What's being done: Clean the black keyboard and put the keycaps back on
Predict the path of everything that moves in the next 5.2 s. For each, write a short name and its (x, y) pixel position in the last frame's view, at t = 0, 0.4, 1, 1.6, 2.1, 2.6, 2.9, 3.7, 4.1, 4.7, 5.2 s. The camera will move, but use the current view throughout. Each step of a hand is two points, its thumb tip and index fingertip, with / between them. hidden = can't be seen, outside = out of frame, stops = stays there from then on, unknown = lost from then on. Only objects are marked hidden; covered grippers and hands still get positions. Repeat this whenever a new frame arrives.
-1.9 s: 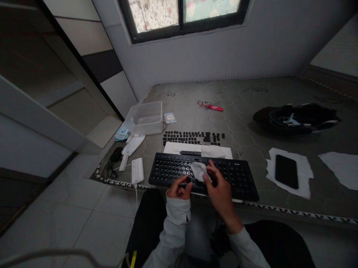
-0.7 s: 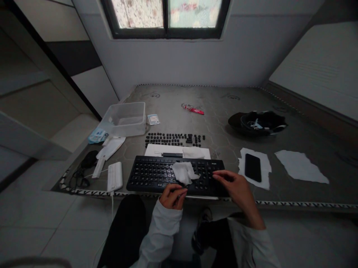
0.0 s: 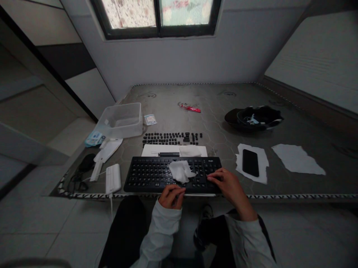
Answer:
left hand: (181, 192)/(184, 189) (180, 191)/(184, 189) (178, 190)/(182, 188) (182, 194)/(186, 192) (182, 195)/(187, 192) (180, 194)/(184, 191) (180, 193)/(184, 190) (176, 192)/(180, 190) (176, 192)/(179, 189) (169, 189)/(174, 183) (170, 186)/(175, 182)
right hand: (209, 177)/(208, 177) (209, 177)/(207, 178) (209, 178)/(210, 180) (210, 178)/(211, 181) (209, 178)/(210, 179) (212, 174)/(212, 177) (210, 176)/(211, 179) (222, 165)/(220, 168) (217, 164)/(216, 168) (209, 146)/(211, 148) (199, 138)/(203, 136)

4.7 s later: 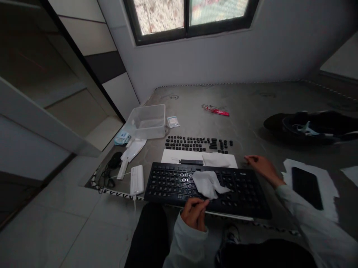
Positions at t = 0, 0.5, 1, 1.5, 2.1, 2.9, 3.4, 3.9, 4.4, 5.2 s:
white cleaning wipe: (208, 183) (208, 183) (208, 183) (208, 183) (208, 183) (197, 193) (194, 197) (195, 197) (201, 200) (198, 202)
small black keycap: (232, 144) (230, 145) (238, 137) (212, 204) (209, 204) (196, 203) hidden hidden hidden hidden
left hand: (202, 209)/(208, 202) (202, 205)/(209, 200) (200, 204)/(206, 199) (206, 208)/(201, 194) (206, 205)/(198, 193) (196, 202)/(191, 193) (196, 203)/(196, 197) (201, 203)/(188, 199) (200, 201)/(196, 197) (196, 205)/(195, 195)
right hand: (245, 158)/(246, 160) (230, 146)/(234, 144) (237, 139)/(239, 138) (215, 207)/(211, 200) (211, 210)/(206, 201) (205, 202)/(200, 203) (202, 206)/(195, 195) (202, 210)/(197, 199) (209, 199)/(202, 195) (206, 202)/(193, 198)

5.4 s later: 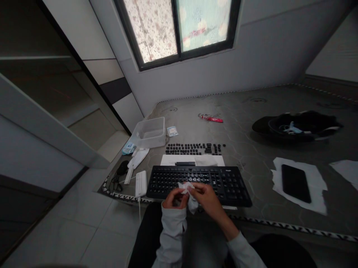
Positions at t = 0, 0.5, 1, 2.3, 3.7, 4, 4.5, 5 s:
white cleaning wipe: (190, 194) (188, 195) (188, 193) (190, 192) (193, 193) (193, 189) (190, 178) (189, 177)
left hand: (186, 194)/(184, 190) (182, 190)/(181, 189) (184, 190)/(183, 189) (187, 190)/(186, 188) (189, 193)/(187, 187) (186, 191)/(183, 187) (188, 191)/(186, 188) (194, 194)/(191, 194)
right hand: (188, 188)/(183, 186) (190, 187)/(186, 186) (188, 189)/(185, 187) (188, 189)/(184, 184) (191, 190)/(187, 186) (194, 185)/(190, 180) (195, 183)/(193, 176) (196, 191)/(194, 189)

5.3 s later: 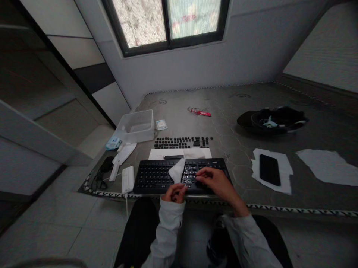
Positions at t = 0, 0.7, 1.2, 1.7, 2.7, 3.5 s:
small black keycap: (196, 177) (210, 173) stops
right hand: (197, 178)/(197, 178) (212, 173)/(210, 174) (213, 173)/(211, 174) (213, 173)/(212, 174) (214, 173)/(214, 175) (216, 172)/(217, 174)

